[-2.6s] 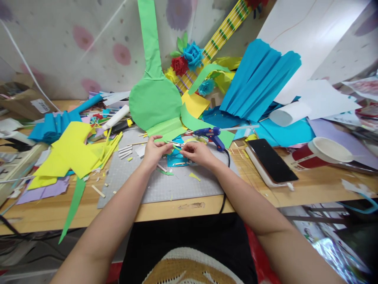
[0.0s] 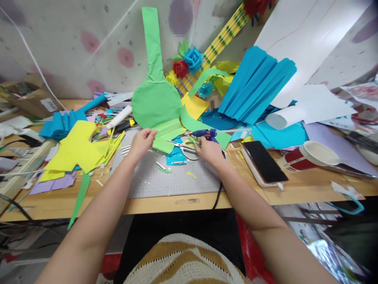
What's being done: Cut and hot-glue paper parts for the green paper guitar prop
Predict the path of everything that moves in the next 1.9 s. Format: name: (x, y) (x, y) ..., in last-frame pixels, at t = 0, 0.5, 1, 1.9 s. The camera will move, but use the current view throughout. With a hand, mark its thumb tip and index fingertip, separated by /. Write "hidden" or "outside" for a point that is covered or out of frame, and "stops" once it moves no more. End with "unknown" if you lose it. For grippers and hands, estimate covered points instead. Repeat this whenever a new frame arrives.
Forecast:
right hand: (196, 145)/(198, 143) (179, 161)/(180, 160) (149, 148)/(154, 146) (171, 106)/(179, 97)

